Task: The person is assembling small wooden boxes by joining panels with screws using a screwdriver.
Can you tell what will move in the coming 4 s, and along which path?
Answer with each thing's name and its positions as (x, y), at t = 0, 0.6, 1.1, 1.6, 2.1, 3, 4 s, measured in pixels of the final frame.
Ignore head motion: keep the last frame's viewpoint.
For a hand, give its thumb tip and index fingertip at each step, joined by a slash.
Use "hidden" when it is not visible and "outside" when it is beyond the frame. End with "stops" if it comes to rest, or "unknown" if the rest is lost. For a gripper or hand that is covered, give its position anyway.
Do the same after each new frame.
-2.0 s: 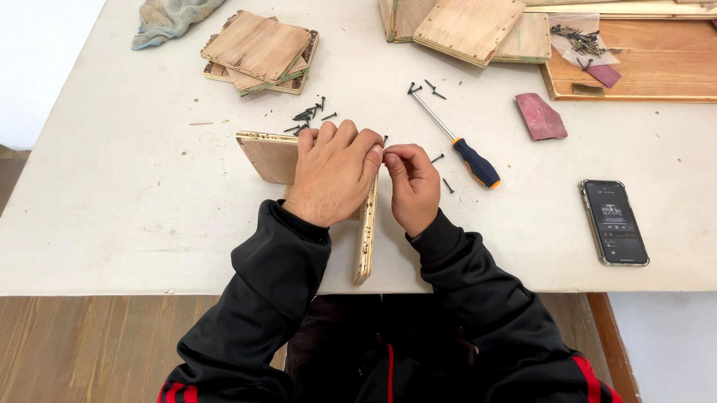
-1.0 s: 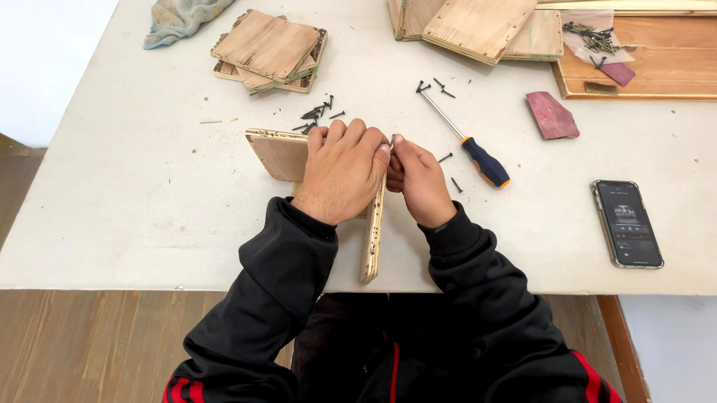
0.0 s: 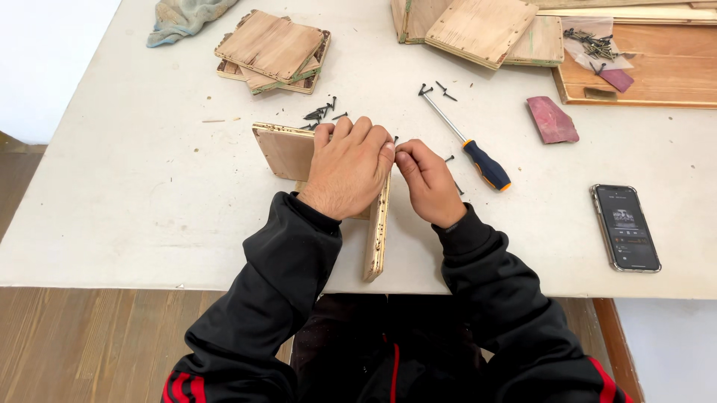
left hand: (388, 142)/(382, 152) (389, 143)/(381, 153) (389, 144)/(381, 154) (388, 143)/(380, 153) (390, 146)/(382, 151) (368, 152)/(368, 142) (390, 137)/(385, 142)
right hand: (401, 151)/(392, 161) (401, 145)/(394, 166) (401, 145)/(399, 171) (400, 149)/(394, 165) (401, 150)/(387, 163) (403, 151)/(381, 171) (400, 156)/(383, 161)

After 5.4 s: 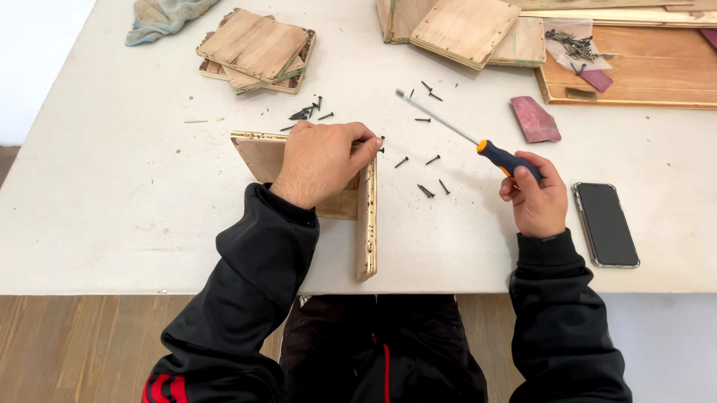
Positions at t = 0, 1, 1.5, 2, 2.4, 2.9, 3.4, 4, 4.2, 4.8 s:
blue and orange screwdriver: (483, 147) (483, 171) (487, 161) (488, 163) (488, 163) (487, 163) stops
right hand: (521, 167)/(522, 156) (523, 180)/(530, 168) (549, 163)/(541, 154) (554, 157)/(541, 158) (552, 162)/(544, 157) (560, 158)/(542, 168) (564, 162)/(536, 168) (546, 169)/(546, 157) (560, 154)/(541, 177) (559, 161)/(542, 155)

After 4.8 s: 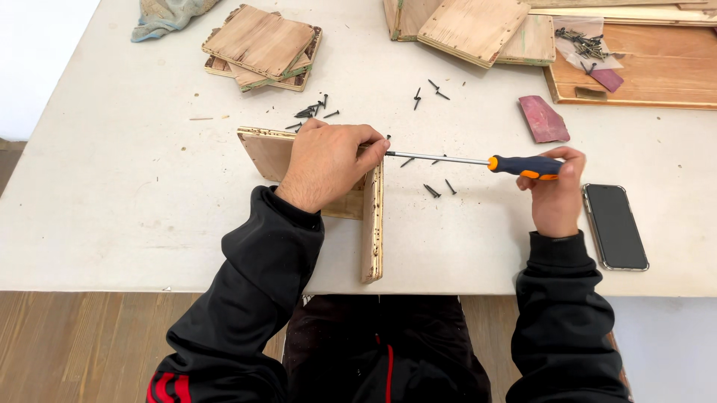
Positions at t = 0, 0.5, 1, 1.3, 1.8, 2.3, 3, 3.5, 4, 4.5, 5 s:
right hand: (570, 162)/(553, 156) (566, 165)/(559, 154) (556, 167)/(558, 150) (566, 168)/(547, 167) (565, 170)/(546, 172) (563, 166)/(547, 171) (560, 161)/(548, 152) (551, 163)/(535, 162) (543, 166)/(541, 154) (544, 176)/(543, 169) (555, 169)/(544, 165)

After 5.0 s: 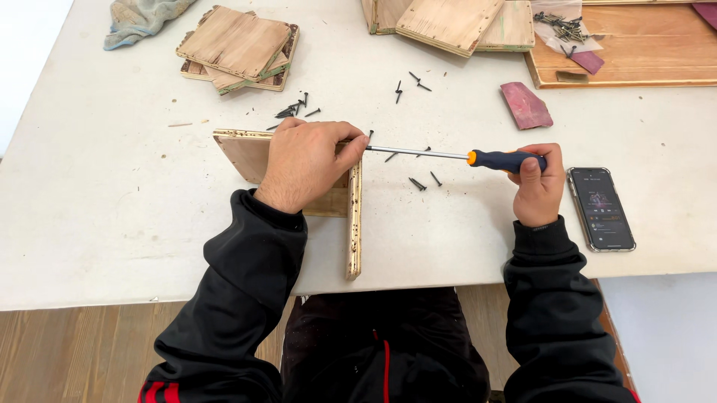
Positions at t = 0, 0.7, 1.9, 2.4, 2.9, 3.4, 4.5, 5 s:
joined plywood box panels: (316, 184) (313, 183) (287, 188) (286, 168) (289, 158) (297, 159) stops
blue and orange screwdriver: (470, 158) (482, 140) (462, 149) stops
black screw: (391, 157) (391, 157) (391, 157) (391, 157) (391, 157) (391, 157) (350, 151) (346, 153)
left hand: (363, 139)/(360, 143) (342, 159)/(345, 147) (324, 268)/(342, 263) (290, 202)/(266, 168) (320, 176)/(291, 137) (346, 155)/(322, 133) (340, 157)/(325, 137) (342, 158)/(325, 138)
right hand: (535, 155)/(525, 152) (537, 144)/(539, 146) (372, 168)/(370, 178) (304, 172)/(323, 165) (354, 158)/(346, 103) (416, 157)/(411, 145) (361, 152)/(363, 145) (358, 145)/(354, 152)

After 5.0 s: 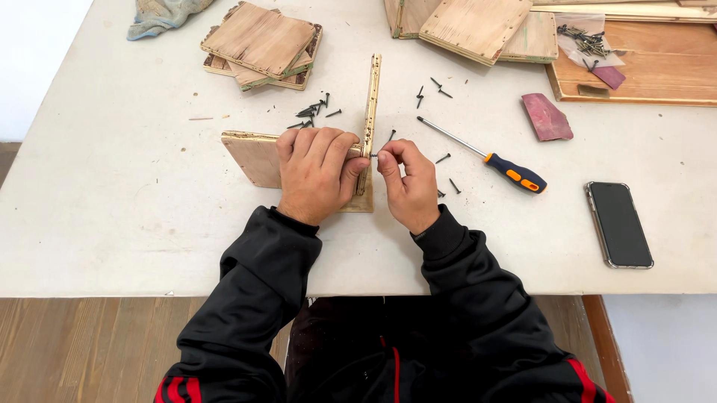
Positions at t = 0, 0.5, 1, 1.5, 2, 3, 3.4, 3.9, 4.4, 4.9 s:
blue and orange screwdriver: (488, 158) (488, 158) (488, 158) (488, 158) (488, 158) (488, 158) (488, 158) (493, 159) (473, 162) (482, 163)
left hand: (370, 161)/(354, 140) (370, 161)/(355, 141) (367, 159)/(354, 142) (376, 149)/(354, 145) (374, 152)/(353, 148) (373, 155)/(354, 148) (374, 157)/(354, 149) (369, 150)/(347, 142) (365, 147)/(343, 140) (365, 146)/(343, 140)
right hand: (385, 149)/(381, 155) (387, 148)/(376, 173) (389, 145)/(377, 167) (389, 149)/(378, 175) (389, 149)/(380, 175) (386, 149)/(377, 180) (433, 130)/(436, 134) (507, 173)/(513, 161) (487, 167)/(486, 149) (497, 169)/(497, 149)

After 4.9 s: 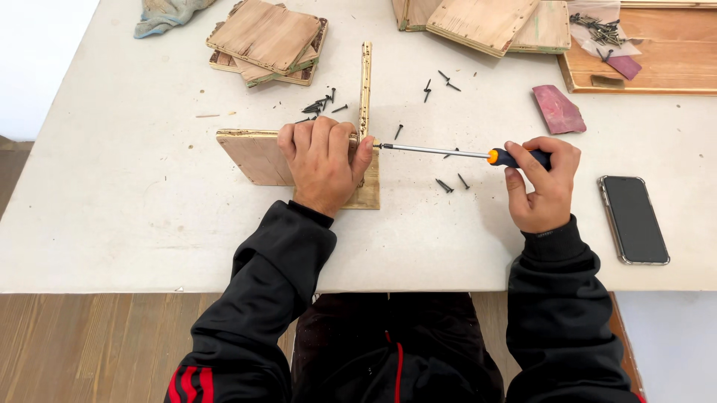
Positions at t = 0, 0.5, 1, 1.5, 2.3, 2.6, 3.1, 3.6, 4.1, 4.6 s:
blue and orange screwdriver: (492, 157) (481, 162) (501, 150) (497, 144) (500, 151) (499, 146) (497, 145) stops
right hand: (508, 163)/(508, 142) (504, 171)/(498, 148) (571, 157)/(575, 143) (571, 144)/(565, 126) (587, 142)/(561, 146) (585, 134)/(565, 136) (584, 138)/(562, 144) (567, 139)/(564, 124) (554, 153)/(569, 126) (566, 141)/(568, 128)

